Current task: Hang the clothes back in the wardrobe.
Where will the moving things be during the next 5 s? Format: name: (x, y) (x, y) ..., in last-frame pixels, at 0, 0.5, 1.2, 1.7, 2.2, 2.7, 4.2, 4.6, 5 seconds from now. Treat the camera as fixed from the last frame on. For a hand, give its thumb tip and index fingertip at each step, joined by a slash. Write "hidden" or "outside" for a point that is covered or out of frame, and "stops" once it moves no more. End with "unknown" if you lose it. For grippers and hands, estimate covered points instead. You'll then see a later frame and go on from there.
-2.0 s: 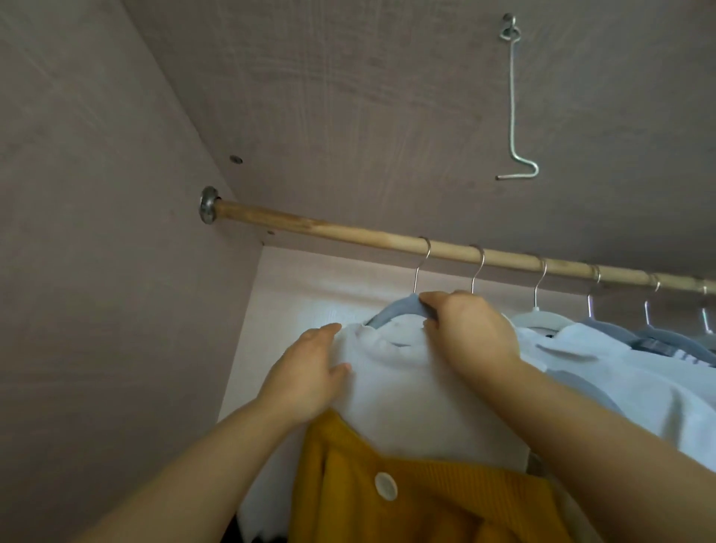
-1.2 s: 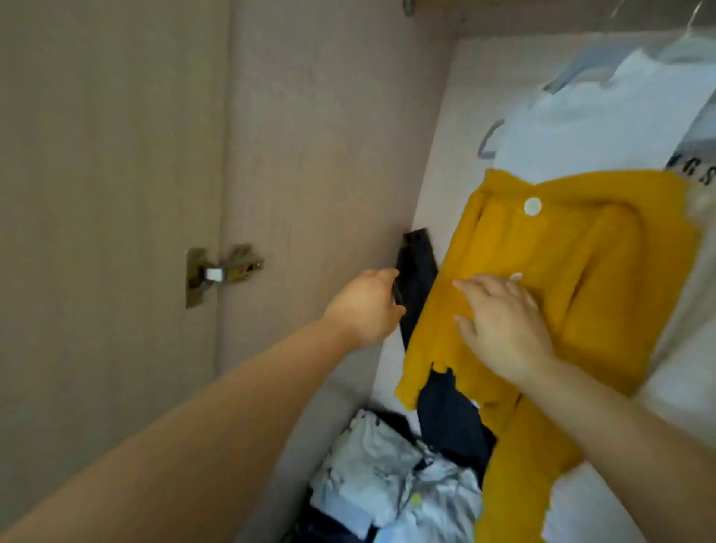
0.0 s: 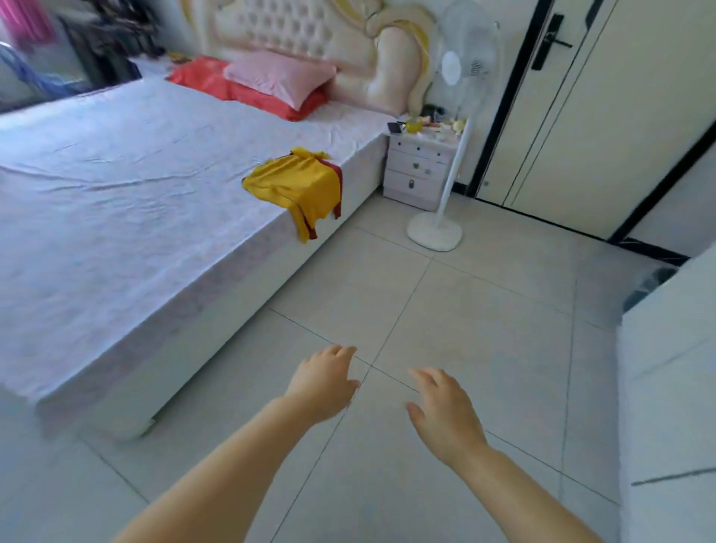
yellow ribbed sweater on hanger: (296, 187) (296, 187) (296, 187) (296, 187) (296, 187) (298, 195) (314, 115) (384, 119) (450, 180)
left hand: (359, 372)/(356, 336) (312, 227)/(304, 211) (272, 143)/(266, 137) (265, 126)/(255, 123) (255, 135)/(246, 134) (255, 163)/(246, 164) (294, 73)/(294, 67) (358, 56)/(359, 43) (432, 73)/(433, 59)
right hand: (406, 395)/(408, 362) (347, 231)/(347, 214) (297, 142)/(295, 135) (286, 123)/(281, 118) (269, 132)/(264, 130) (262, 161)/(260, 161) (320, 71)/(319, 65) (390, 54)/(395, 44) (463, 72)/(476, 41)

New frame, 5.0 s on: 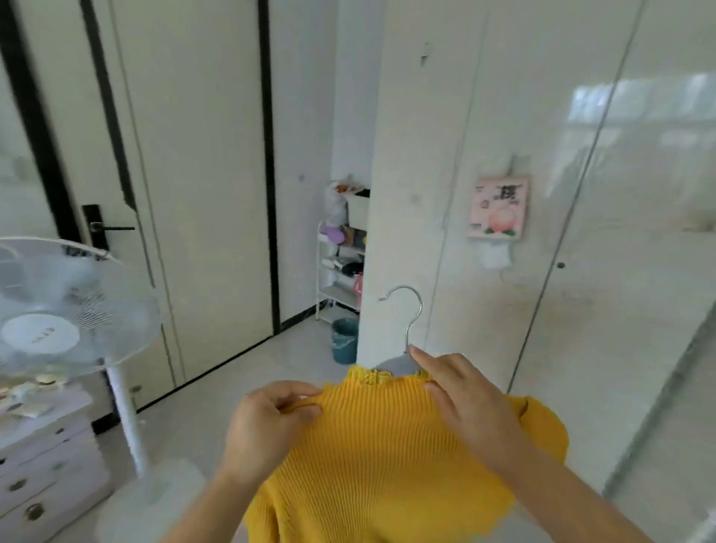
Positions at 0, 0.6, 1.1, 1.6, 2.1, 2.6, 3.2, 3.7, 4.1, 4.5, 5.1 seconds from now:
yellow ribbed sweater on hanger: (386, 470) outside outside outside outside outside outside outside outside outside hidden
left hand: (317, 408)/(323, 395) outside outside outside outside outside outside outside outside outside outside
right hand: (421, 378)/(406, 336) outside outside outside outside outside outside outside outside outside outside

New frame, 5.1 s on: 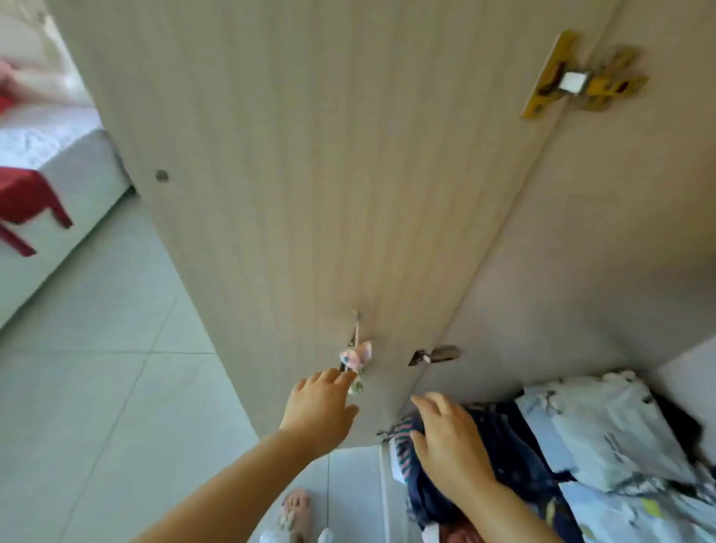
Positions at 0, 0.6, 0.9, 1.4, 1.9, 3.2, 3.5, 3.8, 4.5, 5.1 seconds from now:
dark red ribbed sweater on hanger: (22, 199) (22, 199) (22, 199) (22, 199) (22, 199) (22, 199) (22, 199) (22, 199) outside outside
left hand: (360, 398)/(357, 362) outside outside outside outside outside outside outside outside outside
right hand: (410, 427)/(408, 395) (59, 404)/(50, 379) outside outside outside outside outside outside outside outside

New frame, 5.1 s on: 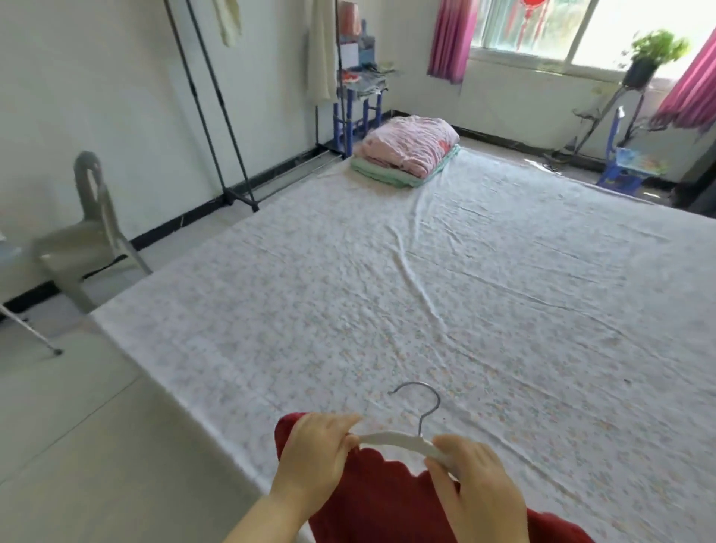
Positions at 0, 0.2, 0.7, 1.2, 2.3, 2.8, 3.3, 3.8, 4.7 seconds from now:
dark red ribbed sweater on hanger: (386, 504) (262, 494) outside outside hidden hidden hidden hidden hidden
left hand: (355, 438)/(363, 424) (202, 431)/(214, 411) outside unknown
right hand: (429, 462)/(432, 445) (269, 437)/(277, 422) outside outside unknown

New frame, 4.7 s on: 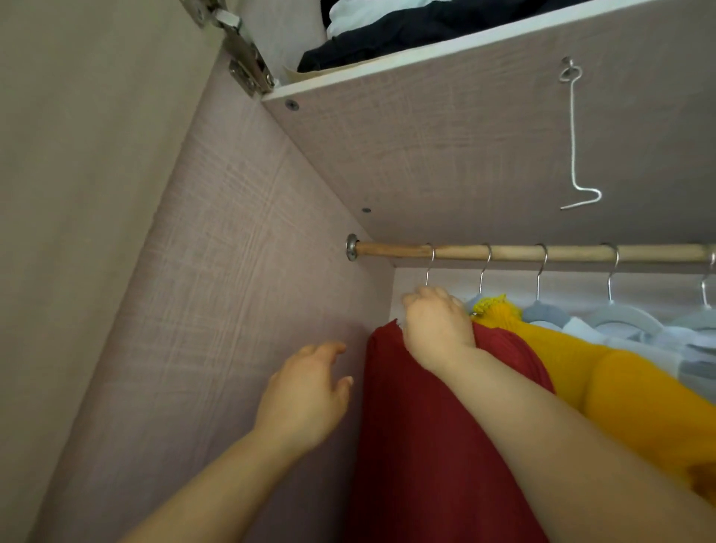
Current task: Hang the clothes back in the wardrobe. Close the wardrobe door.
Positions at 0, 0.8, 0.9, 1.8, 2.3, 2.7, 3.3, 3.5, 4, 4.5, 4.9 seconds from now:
dark red ribbed sweater on hanger: (436, 448) (427, 505) (427, 505) (427, 505) (427, 505) (427, 505) hidden hidden hidden hidden hidden
left wardrobe door, white with gold scrollwork: (73, 224) (73, 224) (73, 224) (73, 224) outside outside hidden hidden (364, 497) (315, 449) outside
left hand: (350, 366)/(346, 328) outside/(335, 524) outside unknown
right hand: (413, 313)/(404, 298) outside/(459, 488) outside unknown

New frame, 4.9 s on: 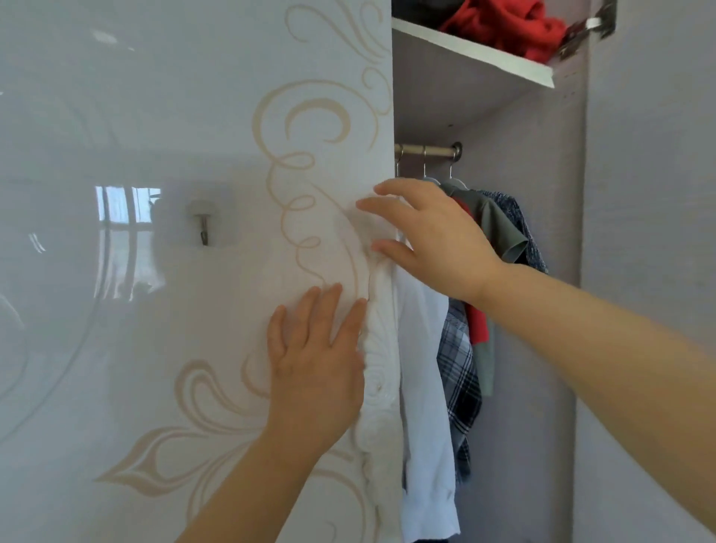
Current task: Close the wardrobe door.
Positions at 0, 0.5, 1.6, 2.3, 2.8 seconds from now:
left wardrobe door, white with gold scrollwork: (196, 269) (246, 266) stops
right wardrobe door, white with gold scrollwork: (651, 224) (651, 224) outside (530, 249) (504, 245)
left hand: (352, 348)/(352, 301) outside outside (451, 247)/(445, 220) (406, 263)/(401, 238)
right hand: (374, 242)/(366, 203) outside outside (469, 338)/(485, 286) (411, 322)/(424, 287)

